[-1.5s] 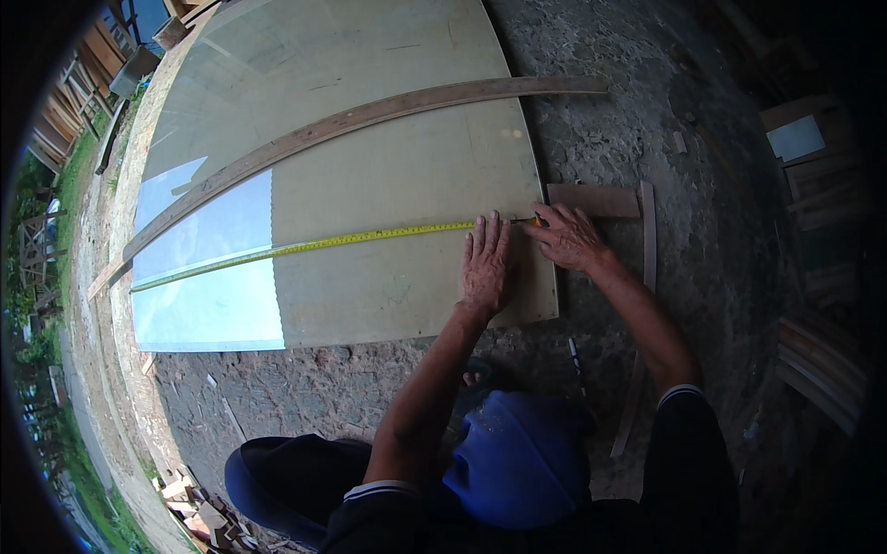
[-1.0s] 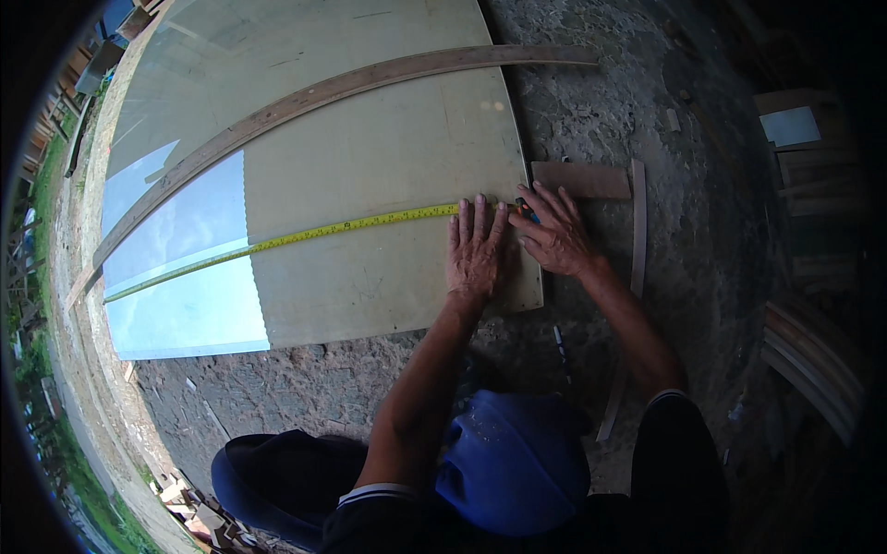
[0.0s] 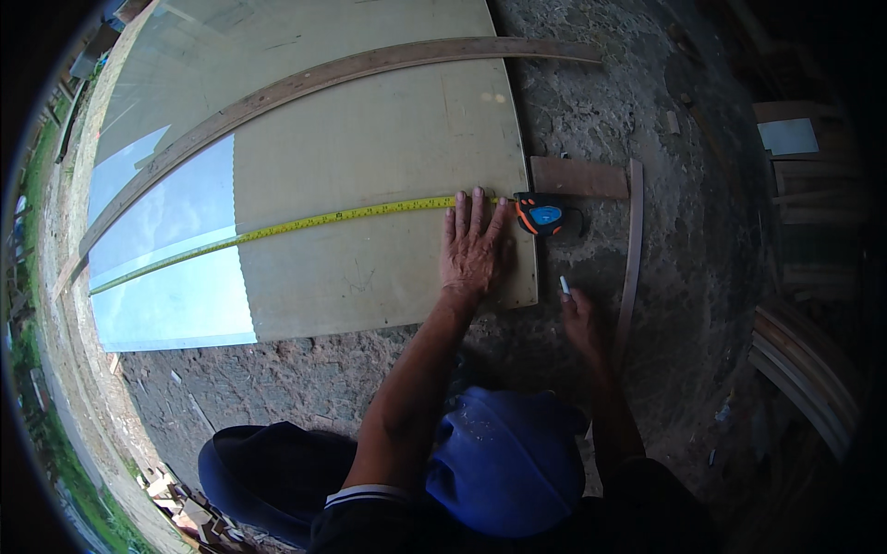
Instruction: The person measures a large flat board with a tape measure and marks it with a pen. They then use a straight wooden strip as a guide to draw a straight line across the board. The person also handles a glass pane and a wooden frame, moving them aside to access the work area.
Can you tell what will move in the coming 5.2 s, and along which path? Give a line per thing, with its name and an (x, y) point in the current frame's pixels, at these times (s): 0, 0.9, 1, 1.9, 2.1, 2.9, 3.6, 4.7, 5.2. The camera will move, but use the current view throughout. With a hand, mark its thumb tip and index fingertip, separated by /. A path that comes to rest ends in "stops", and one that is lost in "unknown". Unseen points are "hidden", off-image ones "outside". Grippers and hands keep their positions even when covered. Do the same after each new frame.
orange and blue tape measure: (541, 215) (541, 215) (541, 215) (541, 215) (541, 215) (541, 215) (529, 214) (545, 303) (547, 275)
purple and white pen: (565, 288) (504, 227) (498, 221) (471, 209) (469, 209) (474, 205) (529, 202) (524, 276) (539, 250)
right hand: (566, 298)/(565, 299) (503, 229)/(489, 217) (493, 222)/(479, 211) (454, 216)/(460, 208) (454, 213)/(460, 205) (464, 207)/(462, 200) (538, 229)/(516, 191) (560, 298)/(537, 268) (552, 294)/(534, 250)

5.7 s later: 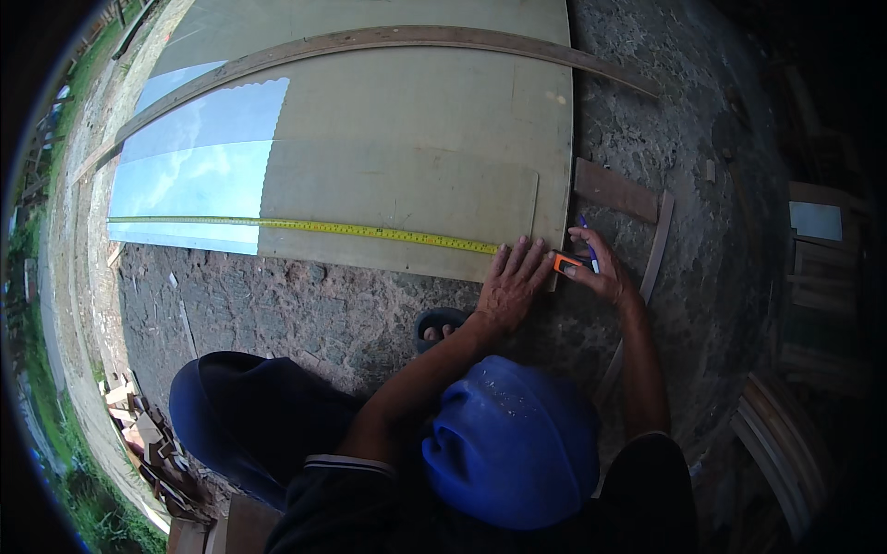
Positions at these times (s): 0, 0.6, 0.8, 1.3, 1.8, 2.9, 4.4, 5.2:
orange and blue tape measure: (570, 265) (576, 265) (576, 265) (576, 265) (576, 265) (569, 266) (454, 183) (466, 86)
purple and white pen: (589, 245) (552, 269) (518, 273) (507, 274) (506, 271) (585, 253) (481, 159) (486, 74)
left hand: (531, 290)/(550, 253) (538, 293)/(553, 258) (544, 292)/(552, 256) (543, 294)/(551, 258) (543, 293)/(551, 257) (527, 291)/(551, 257) (207, 97)/(219, 96) (366, 123)/(345, 112)
right hand: (571, 273)/(574, 231) (541, 272)/(532, 255) (507, 266)/(500, 254) (494, 274)/(493, 263) (492, 270)/(492, 263) (569, 280)/(574, 255) (450, 208)/(461, 156) (462, 102)/(475, 73)

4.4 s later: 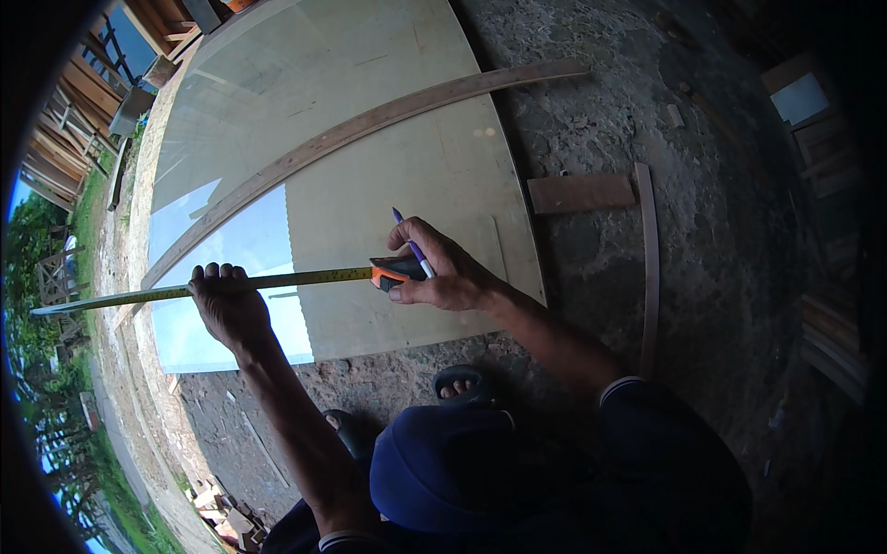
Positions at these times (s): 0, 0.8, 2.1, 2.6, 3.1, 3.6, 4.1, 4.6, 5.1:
orange and blue tape measure: (396, 274) (391, 171) (428, 131) stops
purple and white pen: (413, 242) (401, 150) (379, 161) stops
narrow glass pane: (333, 302) (333, 302) (310, 302) (313, 299) (320, 297) (324, 280) (330, 272) stops
left hand: (194, 273)/(203, 267) (327, 238)/(312, 230) unknown
right hand: (398, 298)/(396, 247) (396, 185)/(393, 155) (488, 277)/(495, 246) (493, 329)/(501, 290) (505, 332)/(499, 293) (496, 332)/(492, 295) (550, 368)/(570, 336) outside unknown

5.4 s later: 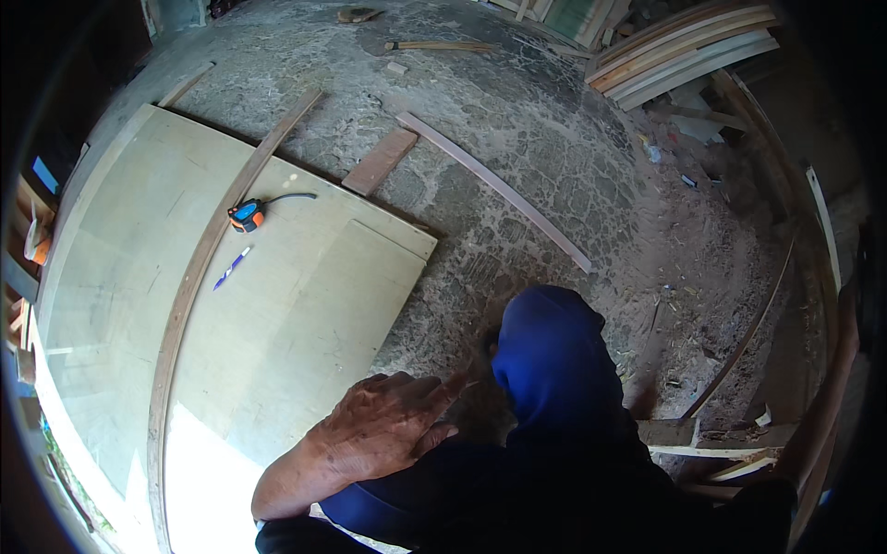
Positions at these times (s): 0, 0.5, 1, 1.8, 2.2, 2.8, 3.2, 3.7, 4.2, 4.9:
pale straight wooden strip: (499, 186) (466, 152) (470, 154) (363, 252) (358, 298) (369, 311) (370, 312) (370, 304) stops
slim metal glass cutter: hidden (521, 198) (505, 224) (468, 284) hidden hidden hidden hidden hidden hidden
left hand: (453, 433)/(463, 375) (435, 435)/(419, 386) (392, 371)/(368, 339) (298, 265)/(279, 254) (330, 283)/(300, 272) (358, 296)/(322, 285) (358, 297)/(322, 284) unknown
right hand: (850, 277)/(854, 259) (529, 205)/(530, 197) (517, 203)/(522, 191) (465, 288)/(455, 270) (449, 336)/(439, 320) stops

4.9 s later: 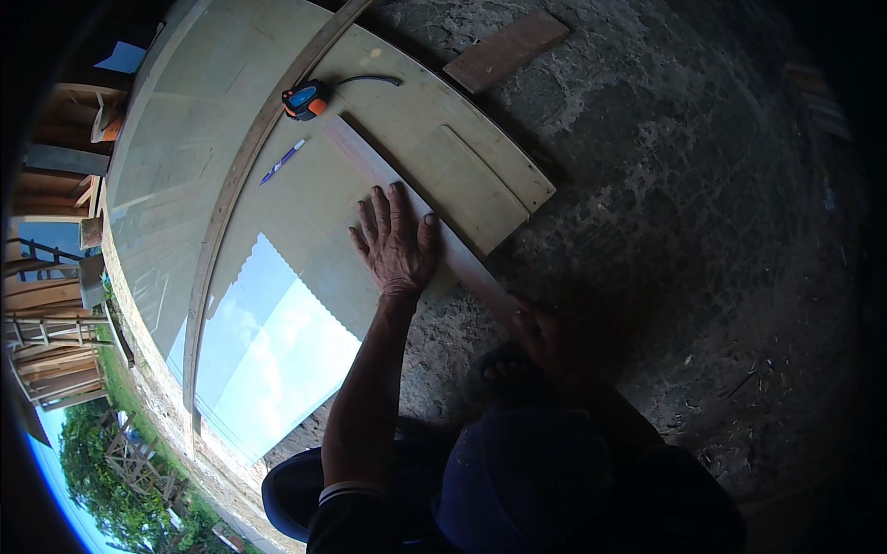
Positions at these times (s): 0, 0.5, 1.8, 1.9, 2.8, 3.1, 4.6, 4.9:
pale straight wooden strip: (441, 238) (440, 237) (431, 229) (430, 229) (440, 227) (443, 227) (419, 203) hidden
slim metal glass cutter: hidden hidden hidden hidden (540, 271) (524, 292) (455, 207) (455, 214)
right hand: (521, 317)/(516, 297) (522, 315)/(517, 297) (524, 321)/(520, 302) (523, 321)/(520, 302) (544, 253)/(518, 251) (504, 280)/(501, 269) (423, 190)/(422, 175) (426, 195)/(421, 182)

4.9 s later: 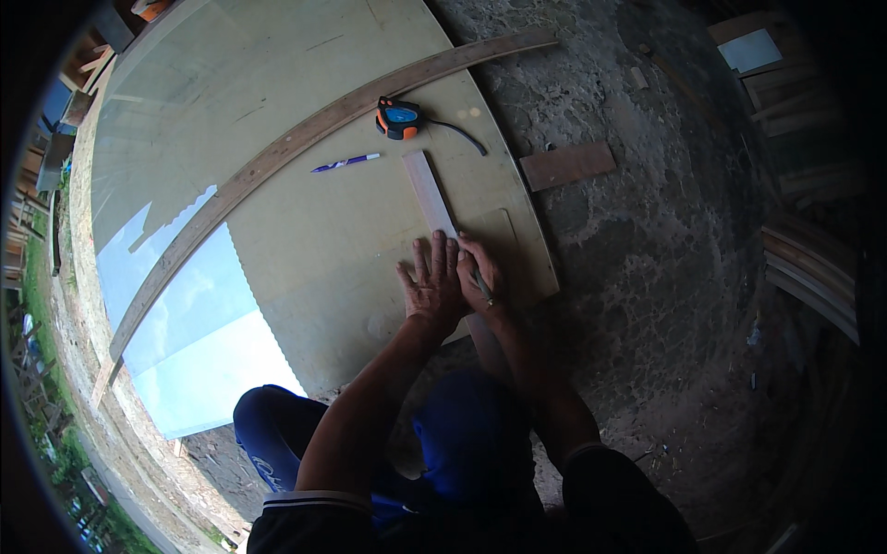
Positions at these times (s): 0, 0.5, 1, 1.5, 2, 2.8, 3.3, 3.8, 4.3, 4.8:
pale straight wooden strip: hidden hidden hidden (449, 258) (448, 254) (453, 265) (454, 271) (465, 270) (476, 268) (581, 300)
slim metal glass cutter: (478, 280) (477, 272) (475, 271) (474, 269) (473, 265) (482, 289) (501, 342) hidden hidden hidden
right hand: (460, 254)/(459, 242) (463, 250)/(459, 238) (461, 250)/(461, 239) (458, 247)/(458, 237) (459, 246)/(458, 236) (469, 273)/(469, 261) (492, 331)/(490, 316) (509, 378)/(510, 368) (512, 361)/(513, 346) (591, 339)/(601, 322)

